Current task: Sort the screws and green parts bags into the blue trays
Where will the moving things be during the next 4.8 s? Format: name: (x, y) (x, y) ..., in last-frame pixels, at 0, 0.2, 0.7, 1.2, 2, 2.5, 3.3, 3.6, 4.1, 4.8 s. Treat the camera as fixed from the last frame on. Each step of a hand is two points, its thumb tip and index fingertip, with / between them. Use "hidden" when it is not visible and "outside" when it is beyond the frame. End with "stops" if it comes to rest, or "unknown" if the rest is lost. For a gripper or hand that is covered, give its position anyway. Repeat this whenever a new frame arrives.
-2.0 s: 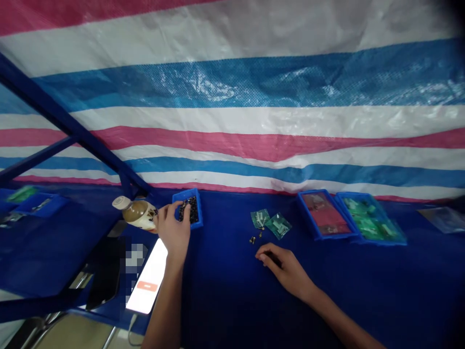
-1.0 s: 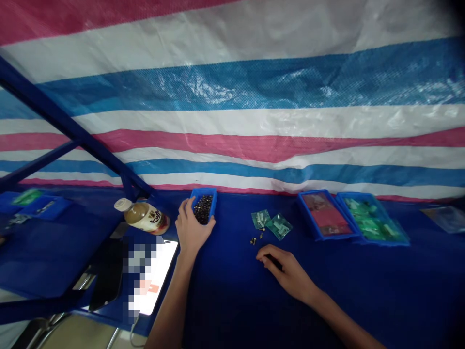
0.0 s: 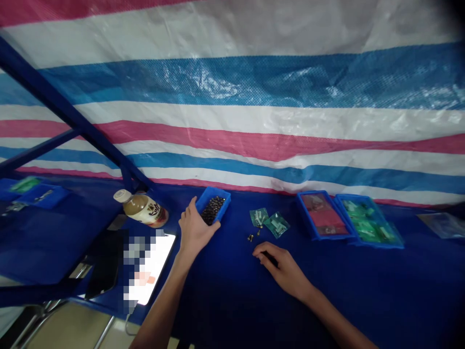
blue tray of dark screws: (213, 207) (213, 210) (220, 221) (205, 203) (199, 206) stops
small metal screw: (250, 238) (250, 238) (250, 238) (250, 238) (258, 244) (262, 249) (262, 248) (306, 229) hidden hidden
left hand: (217, 219)/(197, 197) (217, 225)/(197, 201) (217, 235)/(203, 203) (208, 216)/(187, 192) (256, 242)/(253, 237) (261, 249)/(259, 247) (258, 246)/(263, 232) (258, 243)/(265, 235) (260, 246)/(263, 238) (200, 206)/(198, 202)
right hand: (260, 255)/(255, 258) (261, 256)/(255, 257) (261, 256)/(256, 258) (260, 255)/(256, 258) (270, 247)/(266, 243) (267, 253)/(263, 245) (268, 251)/(264, 249) (309, 238)/(304, 230) (271, 249)/(266, 248) (277, 239)/(272, 223)

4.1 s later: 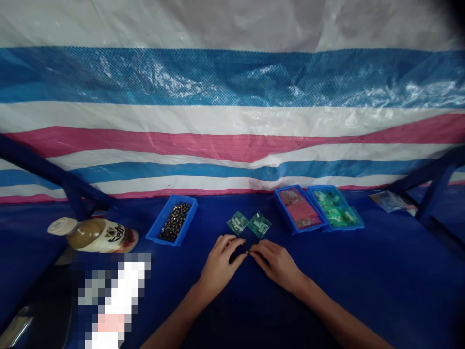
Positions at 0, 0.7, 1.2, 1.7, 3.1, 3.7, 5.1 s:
small green parts bag: (259, 225) (258, 223) (266, 230) (246, 249) (338, 196) (335, 200) hidden
left hand: (243, 254)/(245, 244) (173, 222)/(170, 217) (203, 236)/(208, 227) (238, 251)/(237, 259) (232, 248)/(235, 251) (231, 248)/(235, 245) (236, 252)/(236, 250)
right hand: (255, 255)/(249, 254) (259, 242)/(254, 226) (270, 238)/(265, 226) (251, 256)/(251, 251) (339, 193)/(340, 195) (338, 199)/(337, 198) (247, 249)/(239, 242)

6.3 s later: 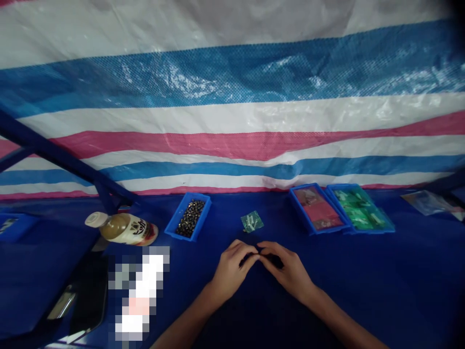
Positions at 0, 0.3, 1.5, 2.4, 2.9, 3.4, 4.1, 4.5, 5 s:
small green parts bag: (252, 221) (252, 221) (252, 221) (252, 221) (252, 221) (262, 235) (363, 206) hidden hidden
small metal screw: hidden hidden hidden (244, 264) (244, 264) (244, 264) (244, 264) (244, 264) (249, 254)
left hand: (259, 258)/(260, 256) (259, 262)/(259, 262) (249, 252)/(247, 253) (170, 217)/(179, 215) (239, 241)/(246, 227) (253, 260)/(259, 244) (250, 251)/(255, 237) (249, 257)/(255, 239) (247, 255)/(251, 256)
right hand: (263, 259)/(258, 249) (263, 258)/(260, 262) (264, 267)/(258, 263) (264, 262)/(257, 262) (260, 254)/(251, 234) (264, 249)/(257, 236) (355, 218)/(350, 208) (349, 214)/(346, 203) (258, 271)/(252, 260)

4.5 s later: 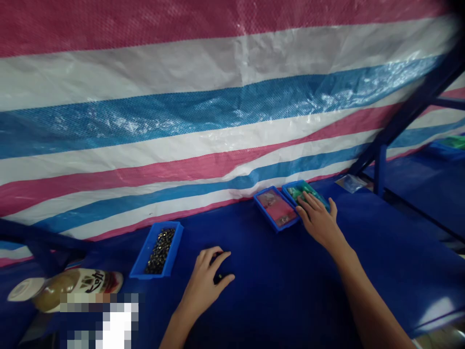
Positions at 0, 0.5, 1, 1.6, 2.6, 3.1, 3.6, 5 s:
small metal screw: (220, 277) (224, 271) (232, 270) (230, 270) hidden hidden hidden hidden
left hand: (228, 274)/(230, 254) (224, 272)/(228, 272) (233, 273)/(233, 270) (232, 271)/(232, 269) (233, 292)/(218, 286) (234, 285)/(222, 285) (254, 317)/(234, 296) (169, 262)/(167, 260)
right hand: (299, 207)/(296, 198) (235, 286)/(228, 276) (238, 272)/(235, 274) (239, 271)/(237, 271) (252, 255)/(271, 265) (243, 268)/(244, 272) (239, 297)/(247, 306) (246, 275)/(240, 274)

